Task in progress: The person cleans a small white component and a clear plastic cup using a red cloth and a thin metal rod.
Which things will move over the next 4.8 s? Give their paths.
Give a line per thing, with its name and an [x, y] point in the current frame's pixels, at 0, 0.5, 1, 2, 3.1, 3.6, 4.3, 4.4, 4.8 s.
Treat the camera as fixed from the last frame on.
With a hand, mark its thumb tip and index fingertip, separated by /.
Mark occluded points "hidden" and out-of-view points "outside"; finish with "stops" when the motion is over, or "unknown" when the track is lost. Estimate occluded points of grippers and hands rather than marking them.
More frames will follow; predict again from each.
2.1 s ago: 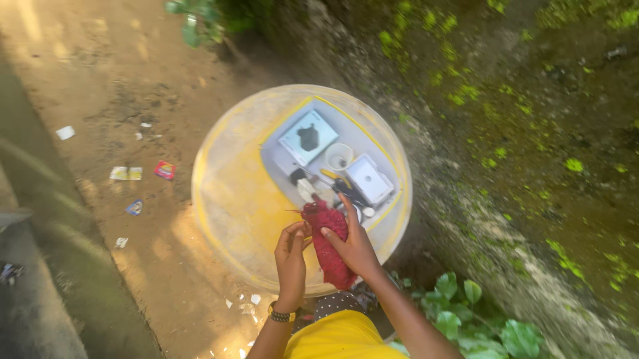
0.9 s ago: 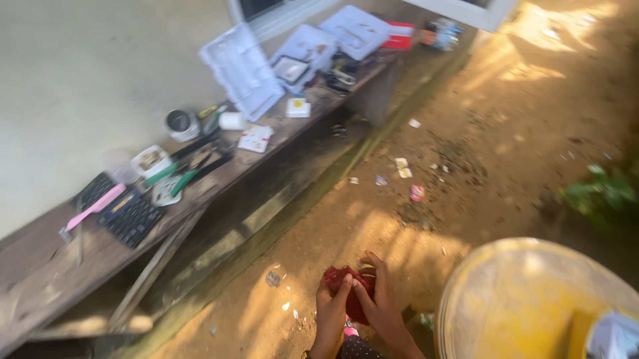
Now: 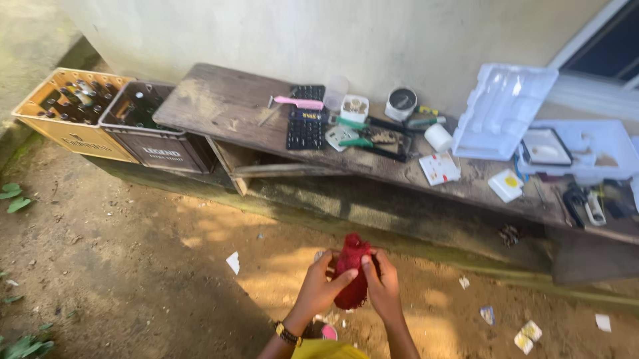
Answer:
red cloth: [351, 271] [319, 221] [299, 158] [316, 124] [308, 119] [303, 116] [292, 119] [292, 119] [287, 113]
thin telescopic metal rod: [275, 110] [275, 110] [275, 110] [275, 110] [287, 98] [271, 86] [280, 88] [272, 73] [253, 88]
black keyboard: [307, 118] [307, 118] [307, 118] [307, 113] [307, 118] [300, 102] [303, 111] stops
pink comb: [300, 103] [300, 103] [300, 103] [300, 103] [302, 108] [325, 117] stops
blue STAR bottle opener: [310, 116] [310, 116] [310, 116] [310, 116] [312, 117] [303, 99] stops
left hand: [354, 267]/[347, 257] [312, 222]/[312, 213] [248, 121]/[248, 112] [295, 113]/[284, 97] [287, 115]/[287, 103] [290, 97]/[290, 90] [276, 107]/[273, 108] [270, 95]/[269, 98] [260, 101]/[262, 100]
right hand: [366, 254]/[362, 254] [311, 216]/[325, 198] [296, 147]/[307, 143] [312, 115]/[319, 114] [307, 110]/[315, 110] [303, 108]/[311, 108] [291, 112]/[299, 109] [290, 112]/[299, 109] [284, 107]/[294, 102]

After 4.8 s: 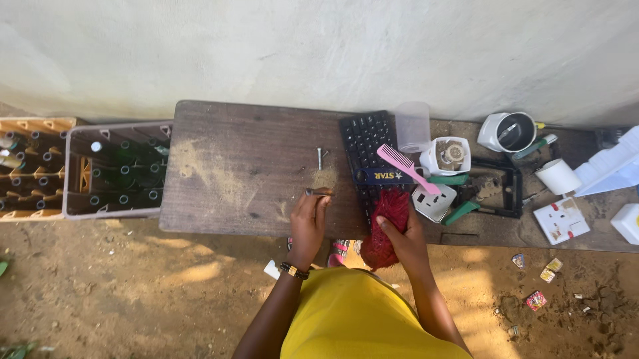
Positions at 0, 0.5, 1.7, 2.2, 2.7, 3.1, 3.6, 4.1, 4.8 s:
red cloth: [385, 228] [386, 229] [485, 229] [435, 231] [473, 223] [386, 234] [472, 213] [381, 217] [375, 232]
thin telescopic metal rod: [321, 193] [370, 181] [402, 229] [358, 242] [369, 233] [414, 208] [406, 223] [352, 146] [265, 183]
left hand: [328, 199]/[330, 195] [339, 207]/[348, 203] [343, 236]/[347, 242] [373, 238]/[373, 244] [353, 236]/[358, 244] [371, 232]/[367, 247] [360, 235]/[362, 247] [372, 200]/[376, 192] [300, 196]/[308, 192]
right hand: [380, 220]/[388, 200] [398, 204]/[397, 193] [512, 211]/[501, 201] [449, 210]/[441, 199] [507, 205]/[495, 194] [387, 218]/[384, 209] [501, 194]/[492, 180] [373, 218]/[384, 190] [367, 227]/[366, 210]

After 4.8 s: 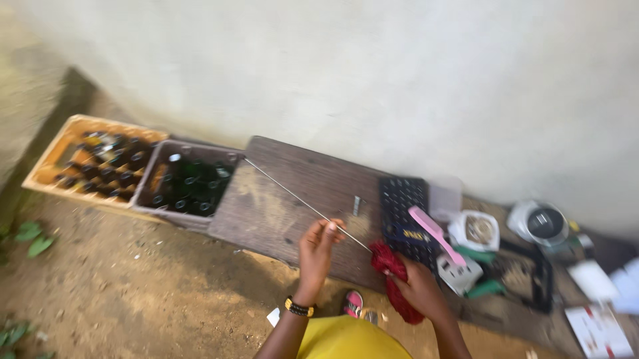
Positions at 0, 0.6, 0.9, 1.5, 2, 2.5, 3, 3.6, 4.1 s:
red cloth: [395, 280] [359, 254] [371, 245] [384, 248] [388, 247] [433, 244] [428, 254] [443, 242] [405, 247]
thin telescopic metal rod: [308, 204] [204, 228] [242, 218] [302, 211] [305, 168] [374, 213] [377, 227] [366, 228] [384, 251]
left hand: [334, 224]/[341, 223] [261, 228]/[270, 234] [278, 219]/[288, 218] [304, 213]/[317, 218] [313, 215]/[329, 222] [314, 233]/[323, 228] [324, 240]/[333, 239] [352, 243]/[365, 238] [367, 261]/[379, 262]
right hand: [388, 273]/[390, 257] [358, 251]/[354, 234] [378, 232]/[371, 223] [384, 239]/[385, 228] [386, 241]/[395, 225] [427, 237]/[472, 185] [416, 248]/[451, 199] [444, 228]/[463, 210] [417, 232]/[419, 222]

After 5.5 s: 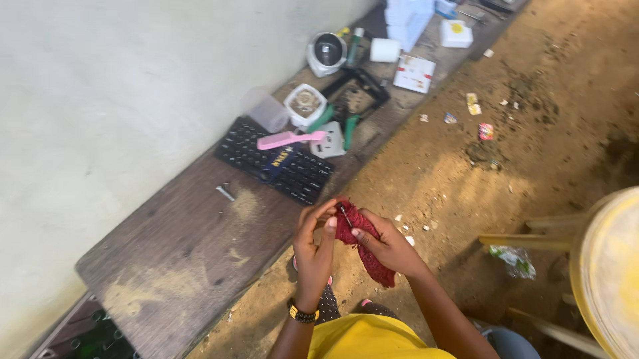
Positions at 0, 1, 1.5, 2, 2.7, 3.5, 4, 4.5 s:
red cloth: [363, 239] outside [569, 342] [598, 281] [630, 265] outside outside outside
thin telescopic metal rod: [346, 216] [476, 323] [498, 279] [518, 229] [514, 194] [609, 214] [611, 228] [599, 209]
left hand: [336, 220]/[336, 205] [532, 343]/[532, 335] [563, 276]/[560, 273] [585, 247]/[580, 248] [584, 179]/[583, 184] outside outside outside
right hand: [354, 232]/[352, 228] outside/[520, 357] [561, 328]/[556, 320] [591, 269]/[588, 263] outside outside outside outside

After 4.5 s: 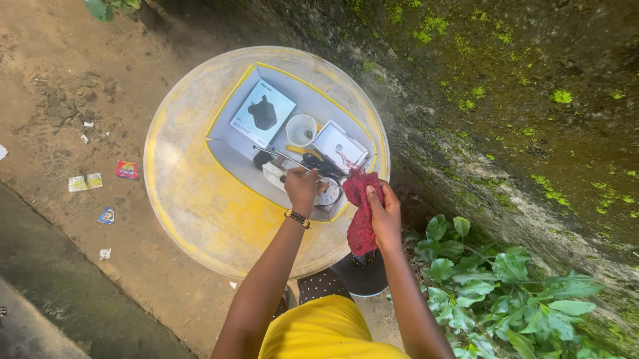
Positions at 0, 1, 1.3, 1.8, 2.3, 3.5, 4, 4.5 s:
red cloth: [362, 211] [365, 199] [361, 204] [305, 258] [269, 328] outside outside outside
left hand: [316, 170]/[306, 171] [328, 187]/[329, 167] [312, 193]/[316, 187] [260, 245]/[273, 226] outside/[209, 343] outside outside outside
right hand: [368, 189]/[365, 183] [377, 178]/[373, 174] [374, 184]/[370, 178] [307, 242]/[302, 227] [249, 322]/[243, 298] outside outside outside

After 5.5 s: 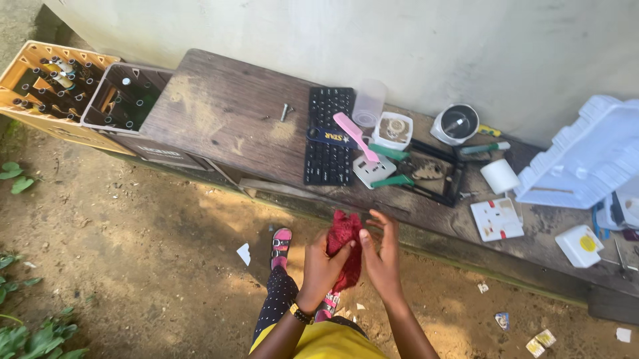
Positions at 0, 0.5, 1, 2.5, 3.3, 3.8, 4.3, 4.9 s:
red cloth: [344, 249] [319, 191] [300, 182] [200, 249] [61, 296] outside [10, 306] [18, 299]
left hand: [352, 244]/[345, 233] [280, 153]/[281, 141] [260, 118]/[258, 111] [184, 239]/[184, 241] [38, 274]/[55, 273] outside outside outside
right hand: [361, 232]/[368, 213] [327, 163]/[332, 153] [310, 154]/[317, 150] [187, 236]/[190, 227] [45, 275]/[54, 255] outside outside/[2, 269] outside/[8, 263]

